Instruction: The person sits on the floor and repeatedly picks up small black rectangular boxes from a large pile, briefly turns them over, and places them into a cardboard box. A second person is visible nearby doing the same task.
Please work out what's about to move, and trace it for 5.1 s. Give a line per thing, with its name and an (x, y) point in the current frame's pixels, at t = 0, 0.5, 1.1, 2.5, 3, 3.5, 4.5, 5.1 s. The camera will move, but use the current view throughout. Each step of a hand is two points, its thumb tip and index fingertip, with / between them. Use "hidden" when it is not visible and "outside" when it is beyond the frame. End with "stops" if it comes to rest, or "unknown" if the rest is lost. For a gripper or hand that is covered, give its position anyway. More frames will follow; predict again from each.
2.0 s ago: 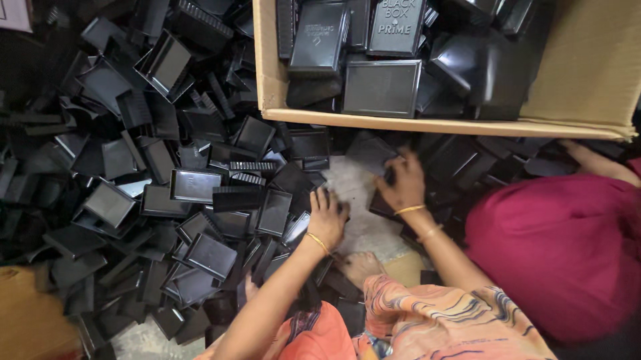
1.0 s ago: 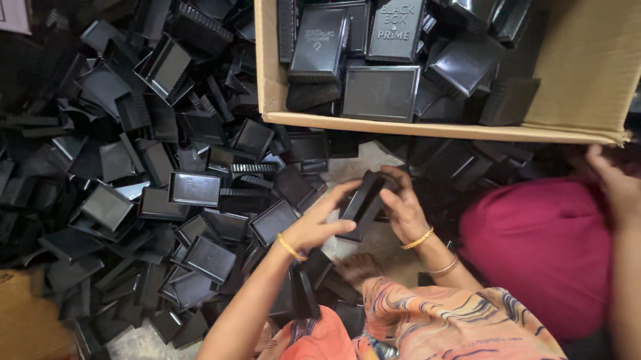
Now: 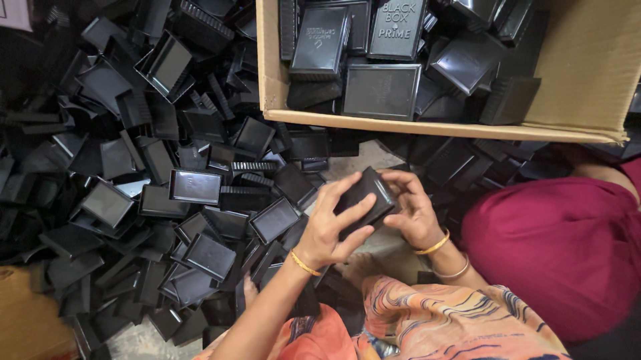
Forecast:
black plastic box lid: (361, 203) (370, 191) hidden hidden hidden hidden hidden hidden
black plastic box half: hidden hidden (384, 189) (385, 188) (387, 197) (401, 172) hidden hidden
black plastic box lid: hidden hidden hidden (365, 205) (357, 195) (397, 163) hidden hidden
left hand: (371, 231)/(371, 199) (368, 223)/(356, 192) (320, 137)/(306, 107) (378, 226)/(368, 196) (373, 227)/(368, 196) (367, 189)/(370, 166) (243, 151)/(230, 140) (227, 160)/(215, 149)
right hand: (386, 222)/(387, 177) (396, 200)/(394, 168) (376, 217)/(376, 187) (401, 190)/(385, 168) (411, 187)/(375, 181) (382, 199)/(387, 173) (374, 200)/(393, 168) (386, 190)/(399, 164)

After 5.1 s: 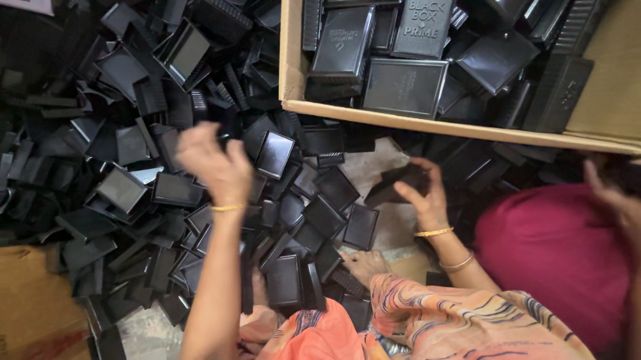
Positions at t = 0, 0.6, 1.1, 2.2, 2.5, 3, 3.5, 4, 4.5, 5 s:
black plastic box half: (396, 186) (408, 184) (407, 187) (381, 198) (385, 202) (389, 211) hidden hidden hidden hidden
black plastic box lid: hidden hidden hidden (361, 204) (370, 204) (387, 206) hidden hidden hidden hidden
black plastic box half: (361, 227) (361, 227) (361, 227) (361, 227) (361, 227) (361, 227) (361, 227) (375, 230) (380, 222) (406, 215)
left hand: (240, 150)/(228, 139) (332, 214)/(338, 203) (310, 170)/(304, 144) (372, 227)/(366, 195) (379, 233)/(377, 197) (344, 220)/(357, 194) unknown
right hand: (398, 187)/(413, 162) (411, 187)/(426, 162) (415, 190)/(429, 165) (386, 223)/(388, 184) (388, 230)/(394, 186) (395, 211)/(401, 188) (378, 208)/(381, 184) (379, 242)/(371, 203) (393, 239)/(388, 203) (405, 244)/(417, 199)

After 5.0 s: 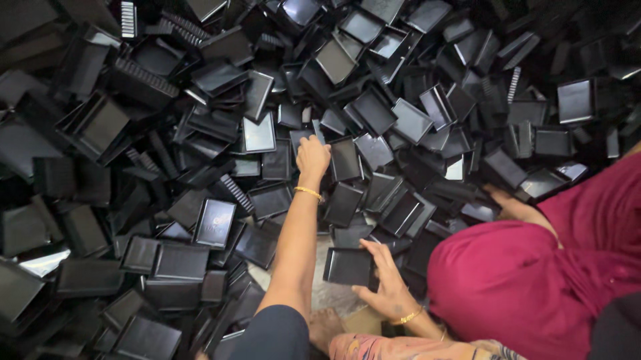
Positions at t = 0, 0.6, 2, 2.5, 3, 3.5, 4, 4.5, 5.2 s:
black plastic box half: (350, 267) (362, 244) (306, 261) (289, 267) (313, 283) (261, 154) stops
black plastic box half: hidden hidden hidden hidden hidden (303, 260) (301, 276) (319, 288) (327, 290)
left hand: (329, 146)/(315, 142) (334, 175)/(328, 171) (292, 276)/(290, 252) (282, 282)/(279, 258) (287, 271)/(271, 232) (266, 251)/(266, 246) (272, 219)/(275, 205) (313, 221)/(312, 218) (335, 256)/(330, 233)
right hand: (355, 288)/(361, 240) (370, 264)/(390, 221) (318, 268)/(321, 239) (333, 234)/(337, 212) (322, 297)/(338, 260) (312, 259)/(307, 231) (314, 285)/(310, 262) (426, 211)/(405, 199) (457, 197)/(450, 183)

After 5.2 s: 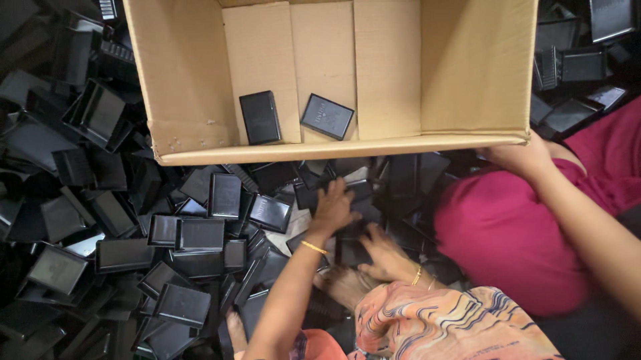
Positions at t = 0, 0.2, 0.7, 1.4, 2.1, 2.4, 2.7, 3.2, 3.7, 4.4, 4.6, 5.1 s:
black plastic box half: (353, 250) (352, 247) (353, 264) (361, 219) (351, 207) (348, 212) (346, 200) (339, 208) (274, 18) (242, 34) stops
black plastic box lid: hidden hidden hidden (332, 227) (331, 214) (339, 205) (340, 195) (337, 204) (272, 14) hidden hidden hidden
black plastic box half: hidden hidden hidden hidden hidden hidden hidden hidden (358, 183) (355, 206) (365, 209) (361, 234)
left hand: (357, 217)/(350, 195) (343, 212)/(340, 198) (369, 177)/(378, 150) (322, 223)/(327, 201) (347, 243)/(334, 205) (347, 243)/(334, 200) (330, 227)/(312, 193) (321, 231)/(313, 209) (334, 161)/(321, 119) (366, 159)/(379, 148) (362, 176)/(372, 162) (368, 197)/(389, 172)
right hand: (484, 141)/(476, 127) (484, 139)/(472, 123) (512, 119)/(489, 109) (373, 246)/(363, 200) (355, 242)/(354, 185) (360, 224)/(361, 178) (358, 202)/(366, 159) (353, 212)/(354, 184) (369, 201)/(366, 184) (369, 229)/(360, 199) (371, 231)/(372, 196) (368, 251)/(373, 211)

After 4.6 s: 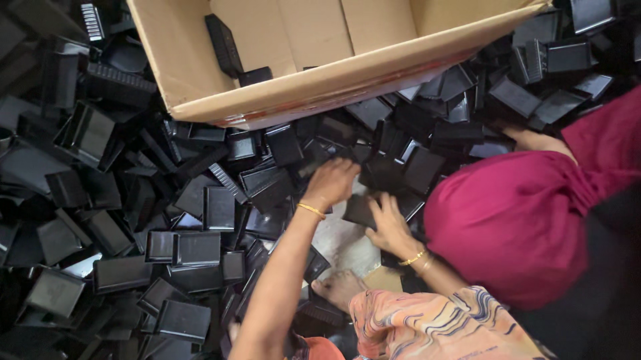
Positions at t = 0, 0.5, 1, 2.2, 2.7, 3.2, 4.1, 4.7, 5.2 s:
black plastic box half: (361, 210) (359, 236) (356, 201) (336, 210) (233, 94) stops
black plastic box half: hidden hidden hidden hidden (346, 227) (374, 206) (351, 201) (311, 141) (275, 85)
black plastic box lid: hidden hidden hidden hidden (325, 225) (344, 239) (347, 197) hidden hidden
black plastic box half: hidden hidden hidden hidden hidden hidden hidden (325, 188) (333, 204)
left hand: (355, 178)/(364, 163) (363, 199)/(382, 173) (337, 211)/(338, 186) (325, 228)/(316, 205) (326, 175)/(321, 164) (334, 254)/(346, 220) (338, 235)/(332, 201) (297, 144)/(286, 126) (367, 203)/(384, 178)
right hand: (368, 232)/(367, 197) (366, 252)/(369, 212) (358, 225)/(372, 184) (359, 203)/(355, 190) (344, 247)/(345, 225) (365, 217)/(381, 181) (369, 208)/(365, 174) (337, 228)/(339, 203) (509, 110)/(488, 98)

